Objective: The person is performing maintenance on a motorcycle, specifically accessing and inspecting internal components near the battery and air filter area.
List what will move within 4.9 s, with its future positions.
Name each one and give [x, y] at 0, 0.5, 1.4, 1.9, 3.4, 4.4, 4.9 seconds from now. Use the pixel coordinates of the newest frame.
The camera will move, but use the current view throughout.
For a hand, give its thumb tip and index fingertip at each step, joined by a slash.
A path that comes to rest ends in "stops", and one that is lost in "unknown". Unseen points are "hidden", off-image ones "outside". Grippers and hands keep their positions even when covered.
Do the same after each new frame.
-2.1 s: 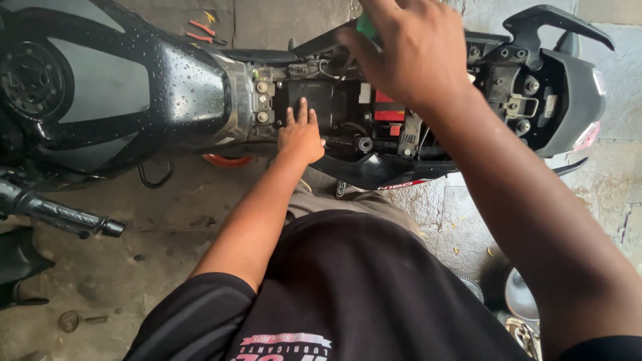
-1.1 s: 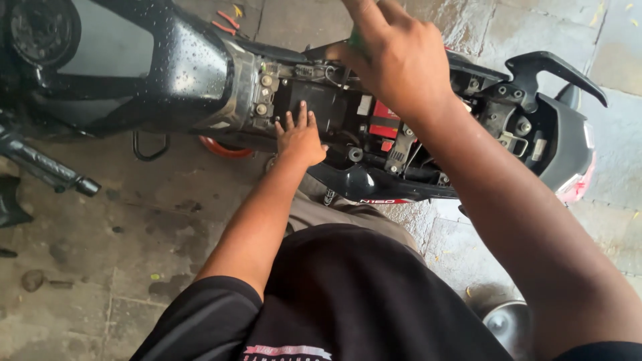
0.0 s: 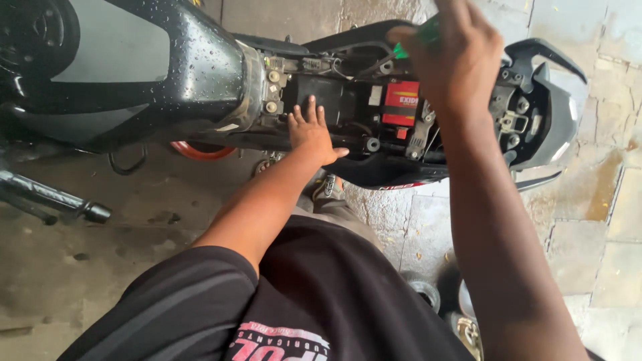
green-handled screwdriver: [403, 48] [390, 45] [367, 111] [355, 107] [335, 90] [315, 93] [319, 77]
left hand: [345, 152]/[317, 104] [346, 151]/[317, 103] [314, 150]/[301, 121] [317, 152]/[297, 121] [330, 110]/[331, 95] [311, 103]/[308, 99] [315, 95]/[315, 92]
right hand: [392, 33]/outside [397, 33]/[413, 24] [375, 111]/[406, 88] [359, 109]/[384, 90] [326, 97]/[330, 54] [319, 107]/[304, 48] [318, 89]/[315, 50]

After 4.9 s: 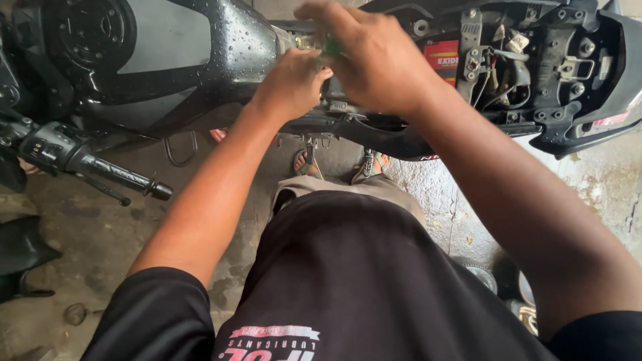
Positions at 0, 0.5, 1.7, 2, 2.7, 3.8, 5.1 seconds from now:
green-handled screwdriver: [329, 48] [317, 60] [312, 58] [311, 58] [347, 68] outside outside
left hand: [329, 70]/[329, 67] [325, 72]/[324, 75] [259, 34]/[273, 22] [337, 81]/[337, 73] [346, 87]/[347, 59] [326, 17]/[327, 14] [326, 15]/[322, 7]
right hand: [325, 60]/[316, 17] [319, 68]/[301, 14] [262, 30]/[256, 16] [297, 82]/[269, 73] [311, 47]/[330, 74] outside outside

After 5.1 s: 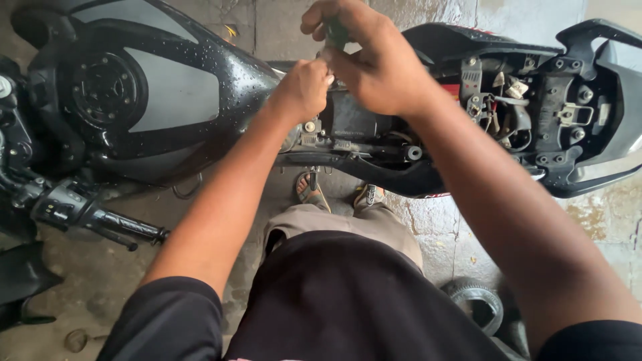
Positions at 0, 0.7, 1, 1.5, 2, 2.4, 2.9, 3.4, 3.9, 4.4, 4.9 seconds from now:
green-handled screwdriver: [335, 38] [347, 51] [348, 51] [342, 46] [329, 41] [326, 30] [320, 39] [338, 34] [347, 61] [350, 77] [424, 104]
left hand: [338, 76]/[335, 69] [342, 79]/[339, 75] [345, 81]/[338, 67] [344, 71]/[336, 64] [338, 67]/[331, 64] [332, 63]/[328, 69] [331, 68]/[331, 69] [339, 81]/[338, 71] [350, 70]/[352, 74] [345, 92]/[344, 86] [403, 123]/[406, 115]
right hand: [338, 43]/[328, 27] [324, 61]/[326, 18] [331, 58]/[332, 15] [325, 55]/[322, 2] [322, 52]/outside [319, 51]/[310, 0] [311, 49]/[312, 18] [297, 9]/[319, 39] [330, 23]/[334, 38] [355, 16]/[365, 50] [450, 49]/[446, 70]

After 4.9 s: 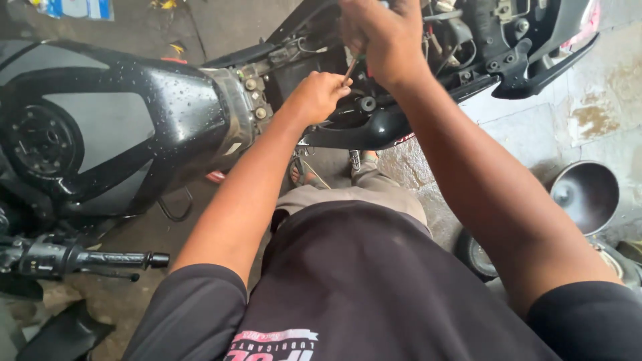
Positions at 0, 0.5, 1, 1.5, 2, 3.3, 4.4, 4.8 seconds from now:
green-handled screwdriver: [354, 63] [352, 64] [349, 62] [339, 55] [342, 58] [339, 70] [334, 63] [334, 61]
left hand: [347, 89]/[349, 80] [346, 89]/[347, 82] [351, 86]/[344, 79] [340, 84]/[334, 63] [347, 86]/[349, 72] [338, 85]/[345, 81] [334, 92]/[339, 92] [333, 93]/[340, 91]
right hand: outside/[353, 19] outside/[353, 28] [344, 8]/[349, 29] [326, 66]/[316, 11] [328, 69]/[315, 14] [327, 70]/[322, 22] [320, 70]/[316, 11] [329, 66]/[319, 21]

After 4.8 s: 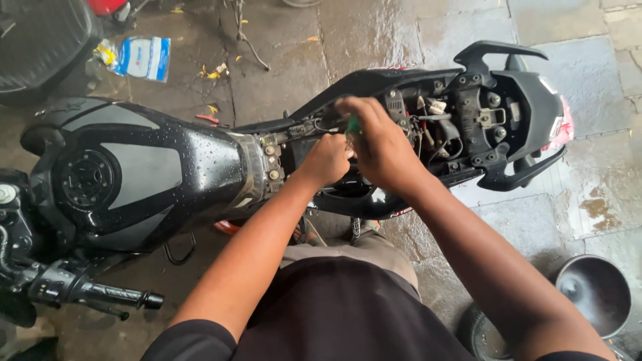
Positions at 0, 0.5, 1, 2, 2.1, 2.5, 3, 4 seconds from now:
green-handled screwdriver: [353, 126] [347, 132] hidden hidden hidden hidden [374, 103] [365, 112]
left hand: [349, 150]/[356, 149] [346, 157]/[350, 157] [350, 159]/[355, 160] [368, 148]/[371, 141] [365, 149]/[370, 143] [364, 147]/[367, 145] [372, 119]/[368, 118] [365, 123]/[359, 121]
right hand: [351, 133]/[345, 100] [348, 140]/[341, 112] [334, 136]/[350, 146] [353, 101]/[364, 132] [352, 106]/[364, 134] [382, 86]/[382, 119] [371, 76]/[378, 87] [352, 86]/[368, 103]

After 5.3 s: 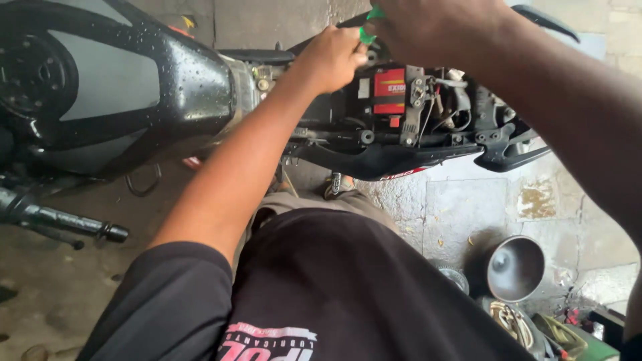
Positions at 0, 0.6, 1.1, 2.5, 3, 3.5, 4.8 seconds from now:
green-handled screwdriver: [368, 32] hidden hidden hidden hidden hidden [295, 129]
left hand: [367, 57]/[370, 41] [397, 65]/[388, 18] [352, 71]/[360, 20] [425, 40]/[404, 1] [420, 49]/[410, 27] [415, 64]/[413, 32] [300, 134]/[299, 131]
right hand: [370, 31]/[384, 12] [225, 5]/outside [261, 28]/[294, 21] [326, 13]/[353, 2] unknown

